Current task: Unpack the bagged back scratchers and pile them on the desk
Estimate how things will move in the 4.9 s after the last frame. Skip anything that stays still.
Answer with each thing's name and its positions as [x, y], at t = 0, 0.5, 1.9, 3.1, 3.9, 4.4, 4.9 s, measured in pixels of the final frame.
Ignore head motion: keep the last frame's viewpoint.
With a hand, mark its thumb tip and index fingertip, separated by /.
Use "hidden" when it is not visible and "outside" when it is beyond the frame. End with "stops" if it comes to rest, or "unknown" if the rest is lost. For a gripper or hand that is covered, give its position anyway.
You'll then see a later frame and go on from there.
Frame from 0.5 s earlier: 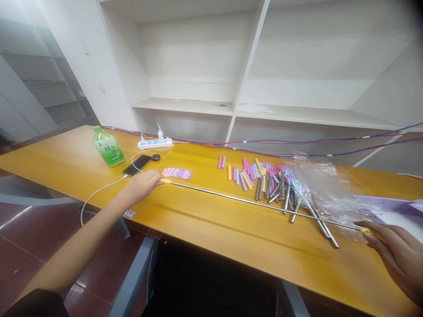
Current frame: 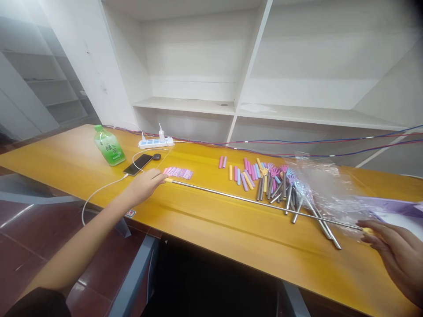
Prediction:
telescopic metal back scratcher with yellow ends: [264, 204] [260, 203] [223, 197] [221, 186] [223, 185] [226, 185] [239, 192]
left hand: [164, 181]/[167, 179] [165, 181]/[167, 179] [214, 197]/[210, 197] [217, 187]/[214, 190] [205, 177]/[198, 181] [196, 174]/[190, 177] [169, 171]/[161, 175]

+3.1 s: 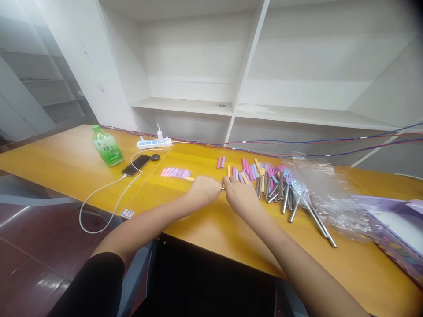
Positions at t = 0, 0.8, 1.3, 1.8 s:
telescopic metal back scratcher with yellow ends: [219, 187] [222, 185] [225, 185] [237, 192]
left hand: [215, 187]/[213, 191] [203, 178]/[197, 181] [195, 175]/[189, 178] [168, 172]/[160, 176]
right hand: [231, 186]/[228, 186] [253, 190]/[243, 188] [267, 194]/[255, 190] unknown

